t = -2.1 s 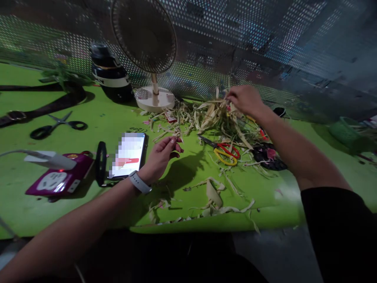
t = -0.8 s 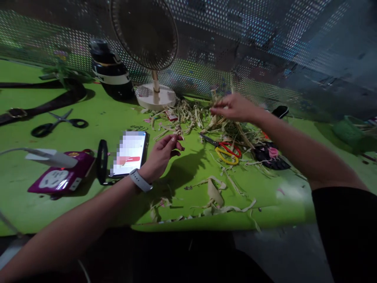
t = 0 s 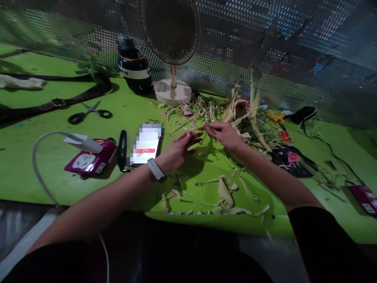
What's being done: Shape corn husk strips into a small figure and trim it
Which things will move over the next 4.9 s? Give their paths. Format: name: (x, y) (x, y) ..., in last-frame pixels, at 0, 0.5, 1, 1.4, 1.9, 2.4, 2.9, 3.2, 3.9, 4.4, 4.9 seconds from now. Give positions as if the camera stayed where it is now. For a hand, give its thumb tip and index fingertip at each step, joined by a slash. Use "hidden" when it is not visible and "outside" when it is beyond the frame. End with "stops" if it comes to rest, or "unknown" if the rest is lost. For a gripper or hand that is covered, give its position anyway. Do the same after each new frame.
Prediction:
small knotted corn husk figure: (194, 131) (198, 135) (206, 143) (207, 144) (207, 143) (209, 146) (206, 142) (207, 142) (207, 146) (207, 142) (196, 136)
thin green tying strand: (200, 130) (201, 135) hidden hidden hidden hidden hidden hidden hidden hidden (200, 140)
left hand: (194, 133)/(194, 135) (198, 137)/(198, 139) (208, 146)/(203, 152) (209, 148)/(204, 155) (208, 150)/(203, 156) (210, 152)/(207, 159) (206, 144)/(201, 153) (205, 146)/(204, 153) (207, 150)/(206, 157) (207, 146)/(203, 152) (195, 136)/(194, 138)
right hand: (202, 128)/(204, 135) (202, 135)/(204, 140) (206, 134)/(207, 135) (206, 136)/(207, 139) (202, 148)/(207, 141) (203, 146)/(208, 144) (204, 143)/(205, 149) (208, 144)/(207, 143) (210, 145)/(205, 144) (207, 140)/(208, 141) (207, 146)/(204, 144)

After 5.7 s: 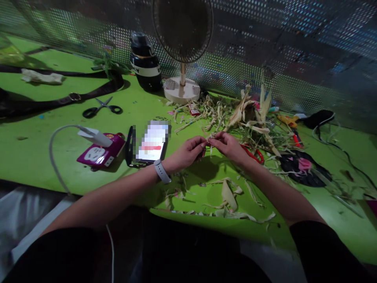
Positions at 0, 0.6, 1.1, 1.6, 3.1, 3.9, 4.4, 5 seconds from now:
small knotted corn husk figure: (209, 140) (211, 142) (212, 144) (214, 145) (198, 135) (210, 143) (215, 163) (200, 132)
thin green tying strand: hidden hidden hidden hidden (202, 147) (220, 135) (219, 155) (203, 148)
left hand: (210, 144)/(208, 149) (210, 147)/(207, 152) (210, 147)/(208, 153) (211, 146)/(207, 150) (198, 136)/(198, 141) (208, 147)/(207, 153) (209, 169)/(214, 172) (198, 134)/(197, 139)
right hand: (209, 139)/(215, 144) (210, 137)/(215, 148) (212, 139)/(214, 138) (215, 137)/(214, 138) (206, 154)/(205, 157) (230, 130)/(228, 134) (223, 150)/(219, 149) (207, 155)/(205, 157)

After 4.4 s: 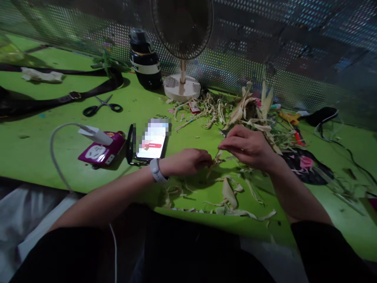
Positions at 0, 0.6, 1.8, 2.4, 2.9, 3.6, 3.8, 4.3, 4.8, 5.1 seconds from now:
small knotted corn husk figure: (216, 160) (200, 130) (208, 141) (203, 131) (221, 148) (230, 176) (202, 125) (205, 128) (205, 133) (204, 132)
thin green tying strand: (219, 153) (204, 146) (215, 142) (203, 146) (208, 150) (217, 156) (210, 136) (212, 141) (204, 141) (203, 143)
left hand: (210, 167)/(215, 170) (198, 131)/(198, 137) (200, 146)/(204, 149) (198, 134)/(199, 140) (209, 154)/(216, 158) (212, 168)/(220, 170) (202, 132)/(204, 134) (205, 135)/(206, 133) stops
right hand: (223, 147)/(220, 147) (208, 153)/(205, 155) (221, 148)/(214, 151) (211, 150)/(207, 156) (216, 152)/(217, 156) (216, 149)/(218, 151) (212, 145)/(215, 150) (220, 134)/(223, 141) (202, 145)/(204, 141) (204, 146)/(206, 148)

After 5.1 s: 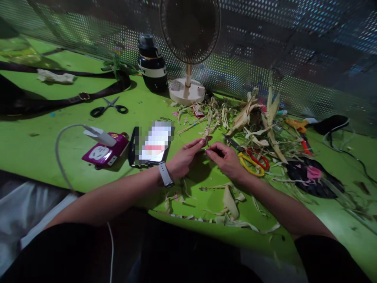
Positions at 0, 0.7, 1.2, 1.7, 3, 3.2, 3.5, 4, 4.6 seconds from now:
small knotted corn husk figure: (207, 138) (206, 142) (210, 150) (213, 162) (209, 143) (211, 143) (212, 149) (210, 160) (207, 173)
thin green tying strand: (206, 149) (206, 150) (216, 149) (214, 154) (212, 143) hidden hidden hidden (214, 159)
left hand: (207, 142)/(209, 140) (202, 147)/(202, 147) (207, 157)/(213, 153) (213, 160)/(213, 158) (209, 150)/(211, 146) (209, 148)/(211, 145) (208, 152)/(211, 151) (213, 158)/(209, 160) (209, 168)/(207, 169)
right hand: (207, 151)/(208, 154) (207, 152)/(210, 156) (217, 143)/(220, 147) (216, 149)/(219, 153) (215, 143)/(213, 145) (217, 140)/(216, 141) (215, 141)/(215, 145) (211, 150)/(212, 153) (215, 151)/(215, 149)

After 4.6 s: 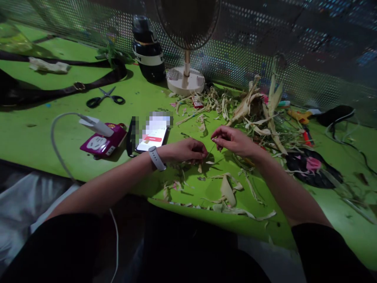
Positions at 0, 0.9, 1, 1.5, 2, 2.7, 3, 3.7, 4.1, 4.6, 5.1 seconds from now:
right hand: (213, 141)/(213, 140) (208, 163)/(212, 166) (208, 162)/(210, 165) (208, 161)/(207, 164) (209, 161)/(209, 164) (208, 165)/(209, 167) (208, 167)/(209, 169) (205, 171)/(209, 172) (205, 172)/(210, 173) (203, 173)/(209, 173) (205, 176)/(207, 171)

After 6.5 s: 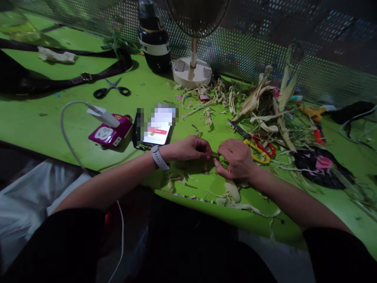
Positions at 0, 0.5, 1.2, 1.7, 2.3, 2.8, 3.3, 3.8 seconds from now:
small knotted corn husk figure: (210, 158) (209, 158) (210, 155) (208, 160) (208, 162) (209, 156) (210, 152) (210, 149)
thin green tying strand: (216, 154) (216, 147) (222, 139) (222, 144) (221, 144) (222, 139) (220, 139) (218, 140)
left hand: (210, 159)/(209, 159) (212, 156)/(210, 158) (213, 149)/(209, 151) (210, 155)/(214, 153) (209, 157)/(211, 157) (208, 154)/(210, 152) (207, 152)/(213, 144) (208, 147)/(211, 142)
right hand: (214, 160)/(218, 156) (214, 151)/(216, 152) (215, 155)/(216, 159) (210, 168)/(212, 168) (211, 172)/(214, 173) (215, 155)/(215, 151) (212, 151)/(213, 147) (214, 151)/(214, 150)

